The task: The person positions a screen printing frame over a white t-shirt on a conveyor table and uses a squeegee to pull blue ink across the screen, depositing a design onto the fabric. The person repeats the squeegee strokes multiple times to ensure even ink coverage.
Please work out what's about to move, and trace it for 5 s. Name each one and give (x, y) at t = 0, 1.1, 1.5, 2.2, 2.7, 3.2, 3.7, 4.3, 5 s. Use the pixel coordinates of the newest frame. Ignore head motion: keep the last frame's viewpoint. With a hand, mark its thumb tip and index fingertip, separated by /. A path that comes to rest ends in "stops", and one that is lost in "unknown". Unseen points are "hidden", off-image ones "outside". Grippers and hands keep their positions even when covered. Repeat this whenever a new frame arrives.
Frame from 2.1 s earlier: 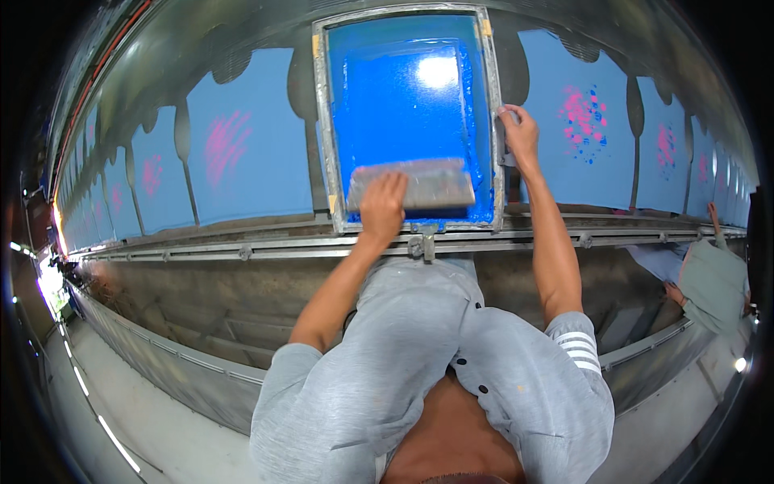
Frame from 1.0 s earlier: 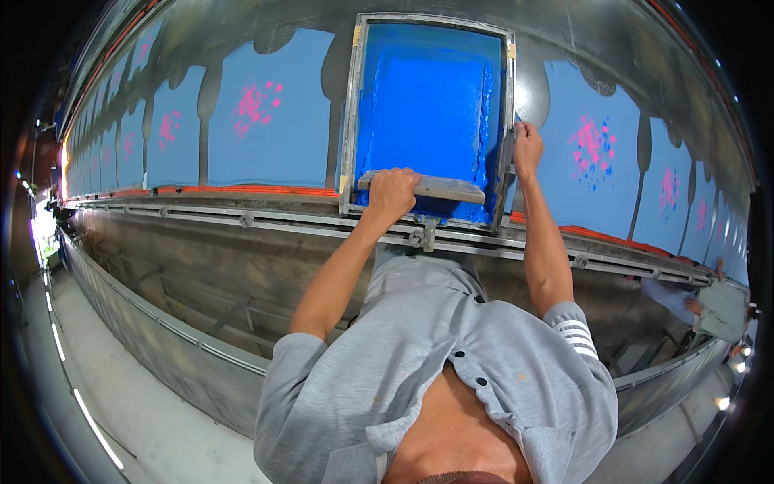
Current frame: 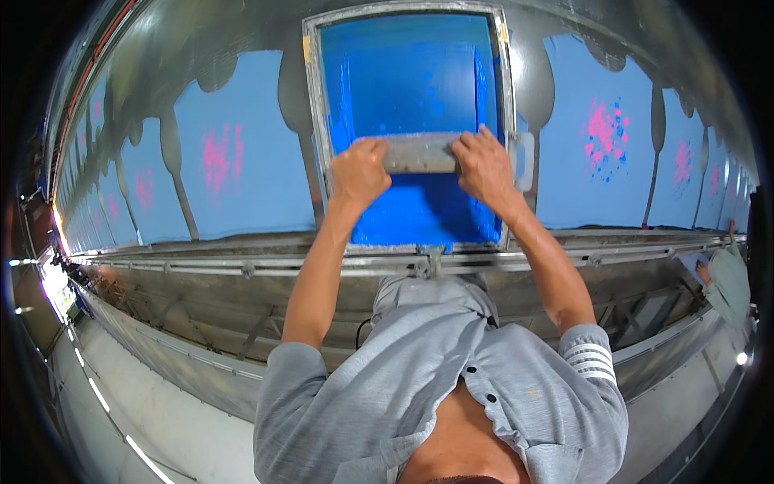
metal screen printing frame with blue mesh: (412, 123) (412, 123) (412, 123) (412, 123) (412, 123) (314, 129) (240, 154) (224, 162) (224, 162)
wooden squeegee: (417, 154) (412, 102) (419, 207) (409, 71) (415, 199) (316, 222) (248, 230) (233, 167) (244, 215)
left hand: (372, 161)/(385, 144) (367, 109)/(379, 96) (378, 214)/(389, 197) (389, 78)/(401, 67) (401, 208)/(414, 187) (308, 235)/(313, 216) (241, 234)/(247, 222) (224, 174)/(231, 166) (224, 221)/(227, 208)
right hand: (466, 157)/(457, 148) (462, 102)/(452, 94) (455, 214)/(456, 199) (516, 133)/(517, 129) (516, 117)/(520, 119) (415, 113)/(416, 109) (314, 130)/(320, 127) (257, 155)/(262, 152) (277, 213)/(265, 206)

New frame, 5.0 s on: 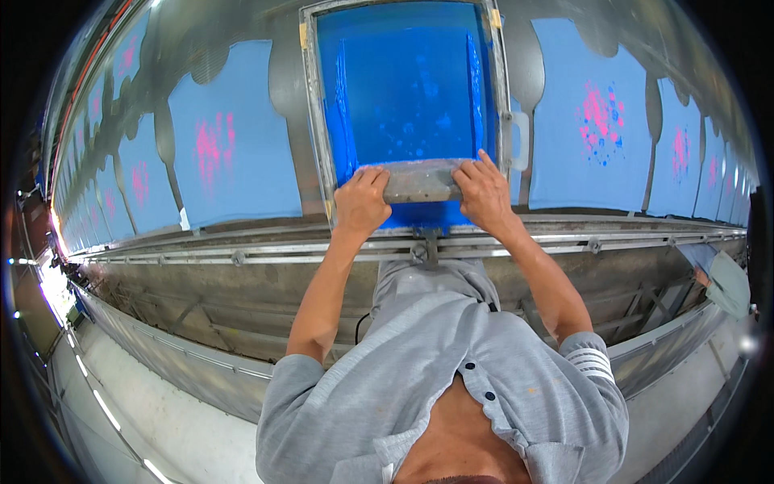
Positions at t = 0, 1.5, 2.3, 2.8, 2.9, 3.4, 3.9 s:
metal screen printing frame with blue mesh: (406, 109) (406, 109) (408, 110) (313, 120) (312, 123) (304, 121) (304, 121)
wooden squeegee: (418, 181) (415, 196) (419, 191) (318, 205) stops
left hand: (376, 189)/(387, 171) (373, 205)/(383, 187) (374, 200)/(383, 187) (284, 216)/(290, 199) (280, 218)/(286, 201) stops
right hand: (468, 183)/(459, 173) (457, 203)/(455, 191) (514, 111)/(516, 105) (415, 110)/(414, 109) (406, 113)/(409, 111) (307, 104)/(315, 78) (304, 103)/(314, 79)

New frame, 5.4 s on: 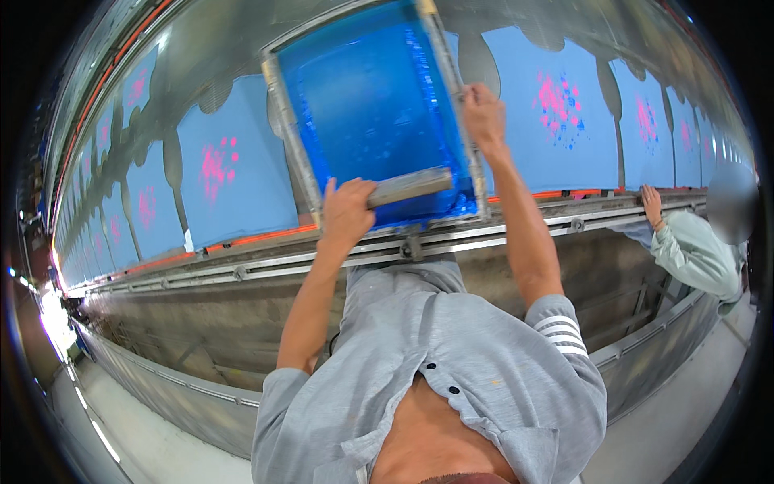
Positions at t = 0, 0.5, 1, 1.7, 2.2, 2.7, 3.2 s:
metal screen printing frame with blue mesh: (371, 119) (394, 123) stops
wooden squeegee: (392, 191) (411, 196) (396, 161) (387, 109) (395, 190) (379, 107) (394, 162)
left hand: (366, 204)/(371, 185) (391, 206)/(398, 190) (378, 171)/(386, 158) (357, 117)/(365, 109) (380, 196)/(381, 185) (369, 111)/(374, 105) (383, 167)/(392, 150)
right hand: (465, 88)/(466, 92) (487, 109)/(485, 111) (479, 108)/(479, 112) (425, 107)/(420, 101) (425, 182)/(429, 160) (477, 121)/(483, 116) (479, 111)/(486, 111)

